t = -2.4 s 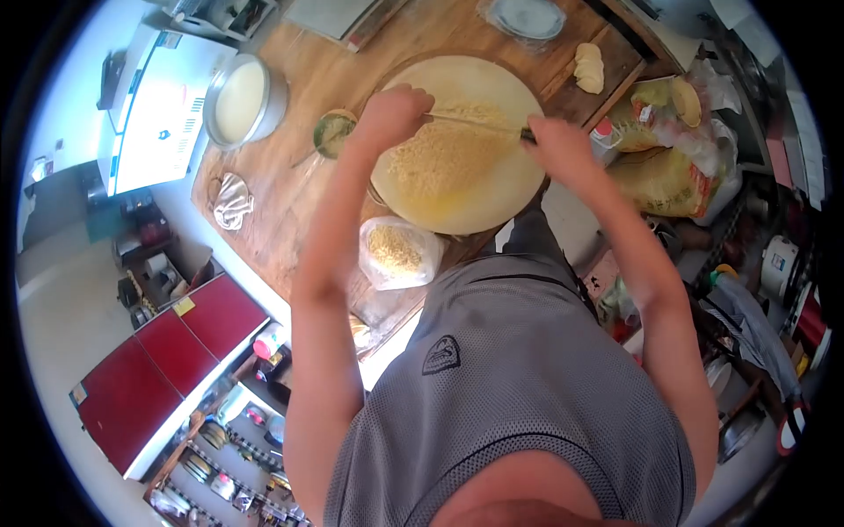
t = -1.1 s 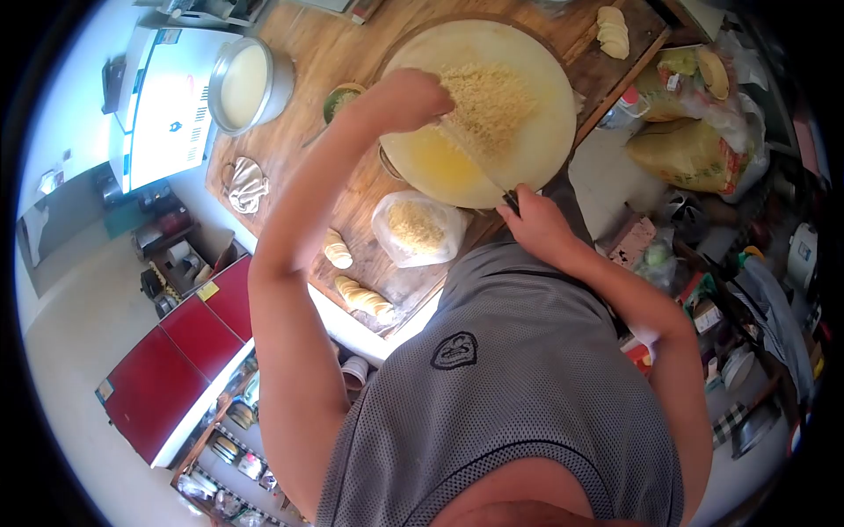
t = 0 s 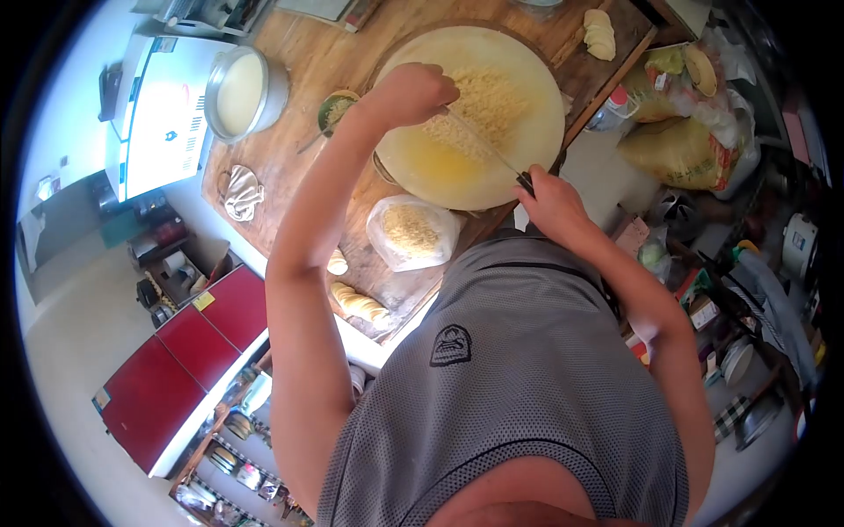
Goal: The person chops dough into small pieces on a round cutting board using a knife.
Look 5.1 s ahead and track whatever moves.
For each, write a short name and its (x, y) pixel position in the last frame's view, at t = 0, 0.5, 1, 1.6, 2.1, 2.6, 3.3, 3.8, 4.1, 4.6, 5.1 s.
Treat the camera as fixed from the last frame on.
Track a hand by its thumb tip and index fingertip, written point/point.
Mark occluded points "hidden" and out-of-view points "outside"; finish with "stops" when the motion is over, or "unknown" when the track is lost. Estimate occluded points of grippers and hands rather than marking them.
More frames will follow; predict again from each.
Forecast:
cleaver knife with black handle: (491, 148) (499, 134) (496, 105) (489, 87) (471, 85) (458, 84) (440, 77) (428, 76) (424, 77) (414, 73) (400, 69)
left hand: (443, 111)/(436, 101) (451, 146)/(439, 146) (451, 135)/(440, 136) (457, 129)/(447, 135) (446, 130)/(440, 137) (439, 128)/(433, 135) (422, 122)/(416, 129) (410, 122)/(404, 131) (408, 121)/(402, 130) (398, 117)/(390, 126) (385, 113)/(378, 117)
right hand: (518, 191)/(534, 187) (540, 130)/(552, 122) (537, 87)/(541, 81) (519, 54)/(521, 49) (492, 45)/(491, 41) (472, 40)/(471, 36) (456, 29)/(458, 27) (442, 31)/(445, 28) (438, 31)/(440, 29) (428, 30)/(427, 29) (417, 29)/(415, 27)

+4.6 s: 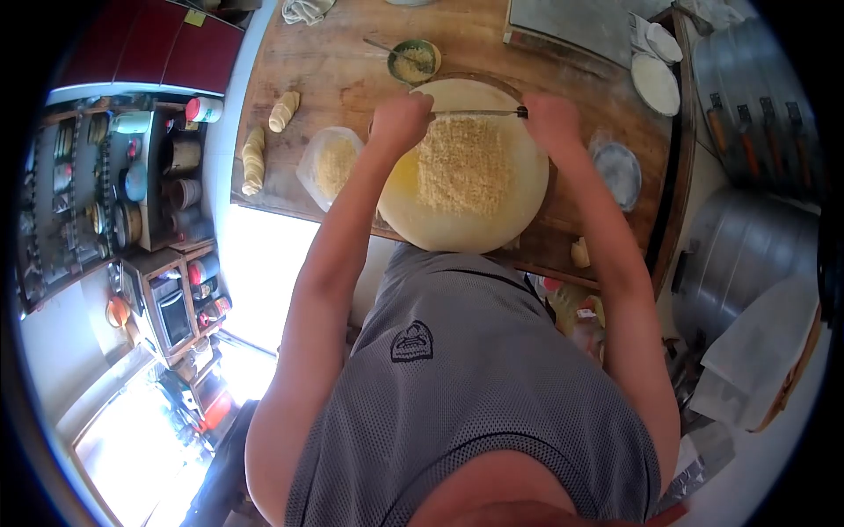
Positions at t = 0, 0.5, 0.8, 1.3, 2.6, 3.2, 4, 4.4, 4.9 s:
cleaver knife with black handle: (479, 112) (479, 98) (483, 132) (483, 183) (486, 150) (488, 146) (429, 194) (432, 189) (437, 191)
left hand: (432, 114)/(421, 111) (431, 101)/(425, 97) (432, 135)/(425, 131) (432, 185)/(422, 181) (435, 151)/(425, 149) (436, 141)/(428, 135) (417, 147)/(423, 138) (426, 142)/(430, 133) (431, 146)/(435, 136)
right hand: (526, 110)/(527, 108) (524, 99)/(526, 96) (529, 135)/(532, 133) (533, 181)/(536, 181) (534, 151)/(535, 151) (535, 153)/(540, 151) (425, 235)/(441, 245) stops

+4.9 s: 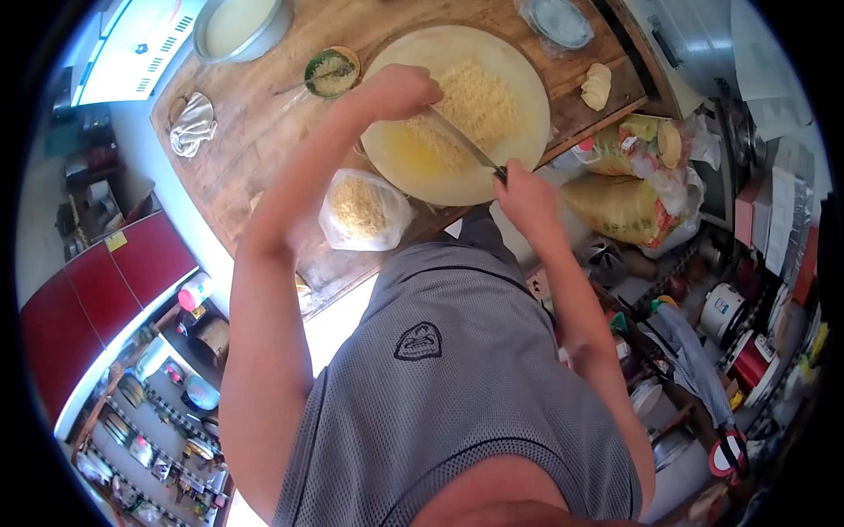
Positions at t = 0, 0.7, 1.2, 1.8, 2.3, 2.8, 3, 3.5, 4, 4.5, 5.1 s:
cleaver knife with black handle: (467, 142) (475, 130) (476, 129) (488, 119) (488, 114) (493, 109) (502, 108) (513, 102) (513, 99) (514, 94) (517, 86)
left hand: (425, 113)/(420, 102) (429, 101)/(426, 92) (432, 91)/(430, 85) (441, 87)/(438, 80) (446, 78)/(442, 71) (455, 79)/(453, 71) (460, 73)/(457, 66) (468, 70)/(465, 62) (469, 67)/(466, 59) (472, 62)/(469, 53) (474, 60)/(469, 52)
right hand: (494, 179)/(511, 178) (506, 170)/(521, 168) (506, 164)/(520, 161) (519, 157)/(532, 156) (521, 151)/(532, 151) (522, 147)/(533, 146) (532, 149)/(544, 148) (543, 140)/(554, 140) (542, 135)/(553, 132) (543, 130)/(554, 127) (549, 120)/(559, 116)

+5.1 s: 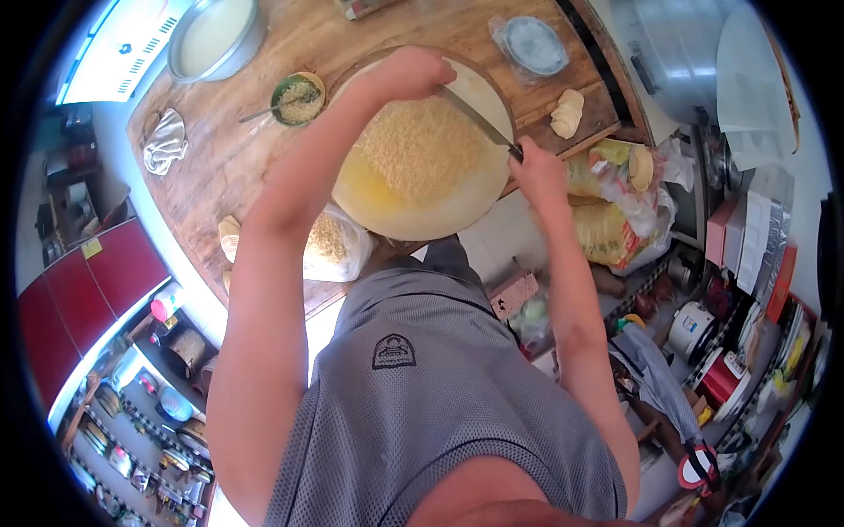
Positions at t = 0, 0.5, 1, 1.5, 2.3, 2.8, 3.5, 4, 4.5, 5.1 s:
cleaver knife with black handle: (480, 121) (483, 118) (490, 114) (455, 162) (429, 181) (404, 219) (464, 186) (470, 159) (465, 152) (458, 141)
left hand: (437, 93)/(433, 85) (440, 87)/(436, 78) (450, 85)/(445, 76) (403, 130)/(401, 122) (378, 154)/(372, 147) (353, 188)/(349, 183) (405, 184)/(399, 179) (425, 190)/(416, 190) (423, 184)/(414, 189) (419, 178)/(411, 182)
right hand: (511, 156)/(522, 151) (512, 150)/(523, 147) (518, 149)/(529, 145) (490, 197)/(502, 194) (467, 213)/(478, 207) (439, 246)/(448, 239) (509, 196)/(517, 188) (507, 134)/(508, 128) (504, 124)/(503, 118) (492, 112)/(493, 102)

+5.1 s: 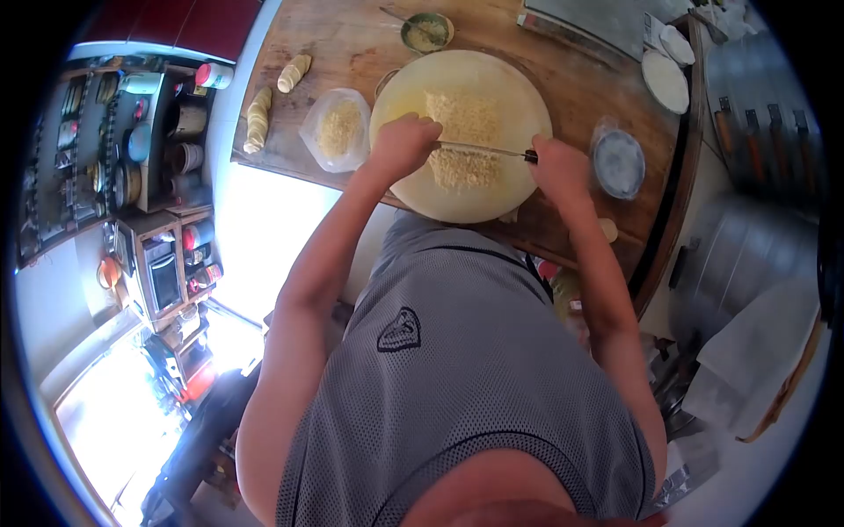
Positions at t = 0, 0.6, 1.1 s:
cleaver knife with black handle: (487, 150) (489, 134) (491, 126)
left hand: (436, 146)/(427, 141) (438, 132)/(429, 127) (440, 123)/(431, 118)
right hand: (531, 158)/(539, 153) (533, 141)/(542, 137) (535, 131)/(543, 128)

